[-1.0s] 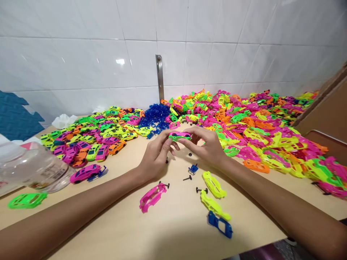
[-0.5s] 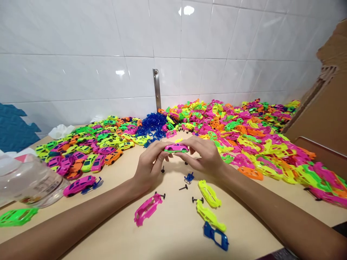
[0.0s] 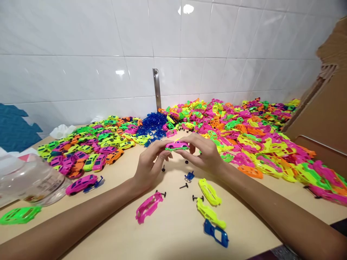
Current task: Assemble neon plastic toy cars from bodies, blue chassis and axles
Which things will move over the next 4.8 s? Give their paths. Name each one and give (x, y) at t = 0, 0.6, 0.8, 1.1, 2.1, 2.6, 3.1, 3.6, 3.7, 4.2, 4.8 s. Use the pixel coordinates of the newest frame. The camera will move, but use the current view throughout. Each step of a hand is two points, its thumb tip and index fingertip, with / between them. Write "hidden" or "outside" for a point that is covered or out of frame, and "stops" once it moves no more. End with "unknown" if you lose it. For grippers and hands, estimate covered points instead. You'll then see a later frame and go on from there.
pink toy car with green underside: (177, 146) (177, 148) (178, 150) (178, 150) (179, 154) (180, 153) (179, 156) stops
left hand: (168, 152)/(174, 144) (169, 154)/(173, 150) (170, 154)/(173, 152) (169, 155)/(173, 152) (169, 160)/(178, 150) (175, 163)/(177, 152) (176, 166)/(180, 153) (177, 167)/(181, 153) (176, 166)/(180, 154) (177, 166)/(182, 154) (177, 166)/(183, 155)
right hand: (178, 153)/(179, 144) (179, 154)/(179, 146) (178, 156)/(181, 150) (178, 156)/(182, 153) (181, 161)/(184, 154) (186, 157)/(182, 147) (185, 157)/(181, 145) (184, 158)/(181, 146) (185, 158)/(180, 146) (187, 158)/(179, 147) (185, 159)/(179, 149)

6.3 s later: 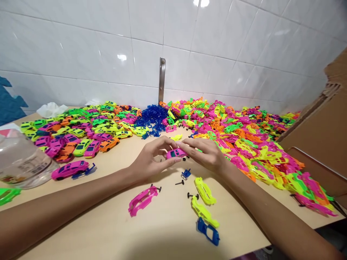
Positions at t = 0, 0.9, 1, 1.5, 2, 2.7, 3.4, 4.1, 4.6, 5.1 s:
pink toy car with green underside: (176, 154) (180, 149) (181, 149) (178, 150) (179, 145) (179, 146) (177, 149) (173, 139) (159, 139) (157, 138)
left hand: (179, 160)/(178, 149) (178, 158)/(181, 145) (176, 155)/(181, 147) (174, 154)/(177, 149) (175, 152)/(180, 145) (171, 149)/(176, 143) (172, 153)/(174, 147) (173, 145)/(168, 142) (163, 134)/(162, 137) (165, 139)/(162, 140)
right hand: (187, 151)/(177, 145) (180, 154)/(186, 148) (181, 154)/(184, 149) (180, 157)/(179, 152) (180, 152)/(178, 149) (178, 150)/(185, 152) (179, 154)/(183, 153) (181, 152)/(181, 143) (187, 143)/(186, 145) (198, 133)/(194, 129)

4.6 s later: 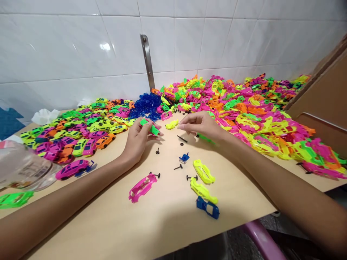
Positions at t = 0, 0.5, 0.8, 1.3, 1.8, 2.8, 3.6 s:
pink toy car with green underside: (150, 128) (149, 127) (150, 128) (151, 128) (158, 133) (163, 139) (159, 141)
left hand: (154, 122)/(154, 125) (157, 127)/(156, 128) (159, 128)/(158, 130) (160, 127)/(163, 127) (165, 135)/(169, 124) (171, 141)/(175, 139) (164, 142)/(169, 143)
right hand: (179, 128)/(180, 129) (193, 115)/(189, 111) (203, 120)/(200, 122) (187, 112)/(186, 114) (173, 130)/(167, 125) (168, 146)/(168, 136) (165, 147)/(163, 142)

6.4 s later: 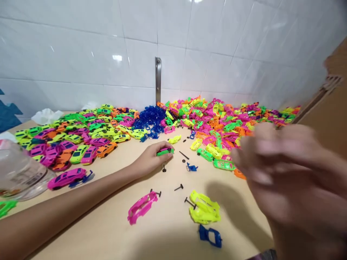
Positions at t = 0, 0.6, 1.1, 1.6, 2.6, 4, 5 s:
pink toy car with green underside: (164, 152) (164, 152) (158, 144) (157, 148) (168, 146) (161, 149) (157, 148)
left hand: (174, 155)/(174, 152) (173, 155)/(174, 152) (169, 146)/(168, 140) (169, 147)/(166, 147) (167, 149)/(174, 145) (173, 151)/(174, 149) (168, 152)/(171, 150)
right hand: (273, 154)/(253, 160) (180, 126)/(182, 127) (170, 143)/(172, 147) (163, 156)/(164, 157) (165, 152)/(161, 138) (166, 155)/(159, 148) (162, 154)/(159, 145)

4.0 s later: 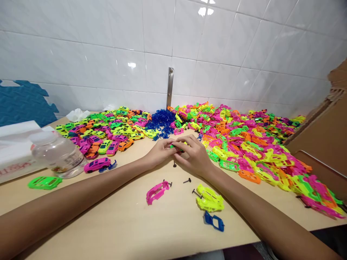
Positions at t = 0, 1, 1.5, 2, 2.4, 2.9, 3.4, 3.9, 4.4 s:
pink toy car with green underside: (173, 147) (169, 146) (173, 144) (170, 138) (163, 141) (147, 148) (151, 160) (143, 150) (138, 144)
left hand: (183, 149)/(183, 147) (179, 149)/(181, 148) (181, 152)/(183, 141) (168, 148)/(177, 141) (172, 156)/(169, 144) (153, 162)/(145, 143) (147, 167)/(152, 156) (146, 151)/(139, 155) (142, 144)/(137, 150)
right hand: (177, 152)/(172, 145) (174, 151)/(170, 144) (176, 148)/(174, 139) (190, 140)/(188, 132) (191, 141)/(187, 134) (189, 143)/(185, 138) (186, 144)/(182, 140) stops

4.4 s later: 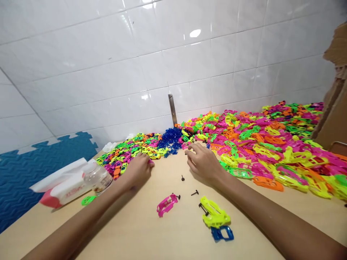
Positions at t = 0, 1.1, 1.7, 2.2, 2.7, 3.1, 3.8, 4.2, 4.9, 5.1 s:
left hand: (154, 163)/(151, 168) (159, 155)/(154, 154) (158, 155)/(156, 151) (152, 155)/(150, 151) (148, 155)/(146, 153) (146, 155)/(144, 153) (145, 159)/(138, 159) (146, 154)/(142, 149) (176, 165)/(177, 155) (176, 166)/(176, 155)
right hand: (191, 156)/(187, 155) (191, 156)/(189, 157) (194, 156)/(194, 159) (194, 156)/(195, 159) (194, 156)/(195, 160) (195, 156)/(196, 158) (194, 158)/(194, 161) (198, 153)/(198, 156) (203, 154)/(203, 154) (205, 151)/(205, 152)

